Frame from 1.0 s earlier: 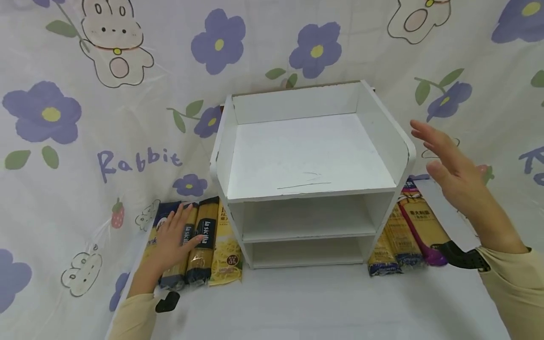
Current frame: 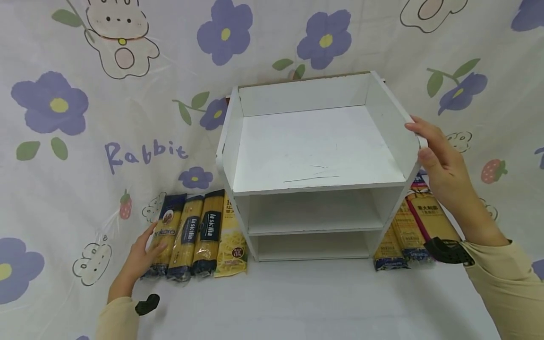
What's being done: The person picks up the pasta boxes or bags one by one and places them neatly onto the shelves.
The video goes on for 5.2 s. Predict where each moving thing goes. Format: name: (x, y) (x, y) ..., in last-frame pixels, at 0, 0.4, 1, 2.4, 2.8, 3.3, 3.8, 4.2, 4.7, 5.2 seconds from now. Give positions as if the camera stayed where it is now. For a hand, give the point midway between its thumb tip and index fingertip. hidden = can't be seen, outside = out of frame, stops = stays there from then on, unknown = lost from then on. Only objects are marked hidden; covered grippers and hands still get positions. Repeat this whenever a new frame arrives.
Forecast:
blue and yellow Ankara spaghetti bag: (165, 233) (166, 233) (165, 233) (161, 230) (159, 222) (164, 202) (169, 179) (181, 170) (219, 170) (239, 182)
left hand: (176, 227) (176, 235) (177, 236) (176, 231) (175, 225) (180, 214) (188, 201) (198, 196) (236, 201) (253, 207)

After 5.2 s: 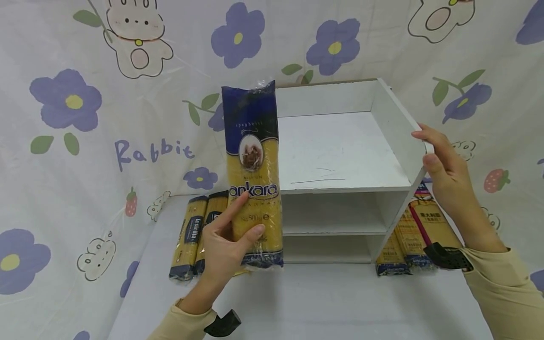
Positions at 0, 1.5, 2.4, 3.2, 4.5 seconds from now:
blue and yellow Ankara spaghetti bag: (253, 180) (261, 194) (261, 195) (261, 189) (262, 172)

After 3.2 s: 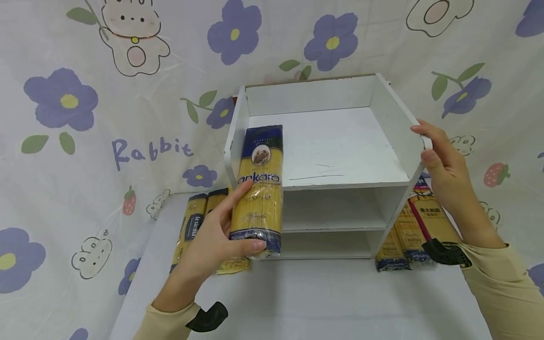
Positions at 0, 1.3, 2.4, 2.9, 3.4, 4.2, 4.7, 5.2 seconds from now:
blue and yellow Ankara spaghetti bag: (259, 186) (260, 169) (261, 170) (262, 167) (262, 158) stops
left hand: (262, 205) (262, 194) (272, 225) (276, 221) (277, 206) (277, 199) (256, 216) (205, 201)

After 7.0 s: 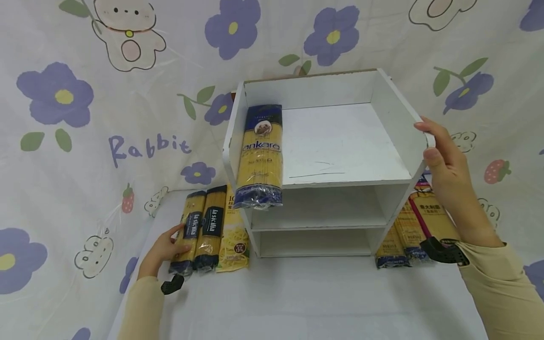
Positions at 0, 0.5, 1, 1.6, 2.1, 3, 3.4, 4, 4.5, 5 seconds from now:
La Sicilia spaghetti bag with blue label: (189, 231) (188, 231) (188, 231) (186, 233) (180, 225) (182, 183) (181, 173) (240, 159) (301, 165) (327, 188)
left hand: (199, 229) (198, 227) (199, 224) (199, 230) (194, 223) (199, 197) (203, 195) (252, 190) (305, 191) (327, 206)

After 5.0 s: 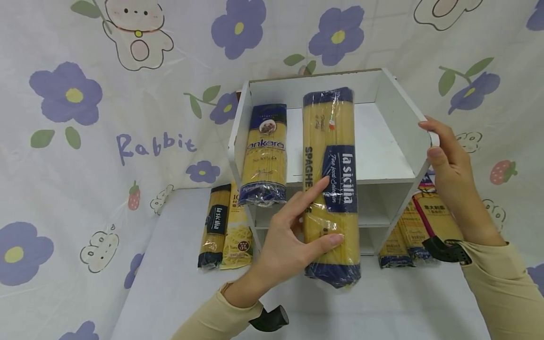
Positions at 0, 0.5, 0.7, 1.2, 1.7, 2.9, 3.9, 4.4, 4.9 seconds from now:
La Sicilia spaghetti bag with blue label: (331, 185) (332, 190) (332, 193) (332, 194) (333, 195) (332, 177) (333, 176) (331, 165) (328, 149)
left hand: (331, 204) (334, 207) (333, 206) (333, 199) (338, 218) (336, 206) (352, 239) (352, 226) (344, 199)

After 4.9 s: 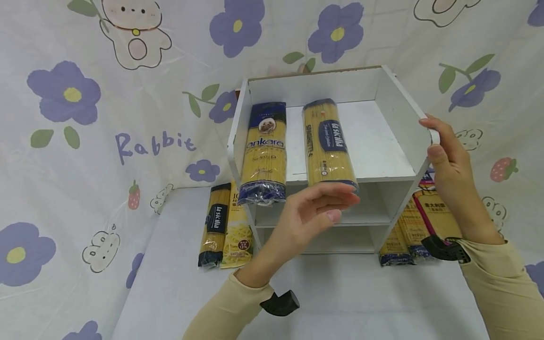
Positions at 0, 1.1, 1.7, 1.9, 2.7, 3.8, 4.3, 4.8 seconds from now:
left hand: (344, 197) (261, 214) (190, 196) (203, 202) (224, 236) (223, 233) (223, 228) (222, 223)

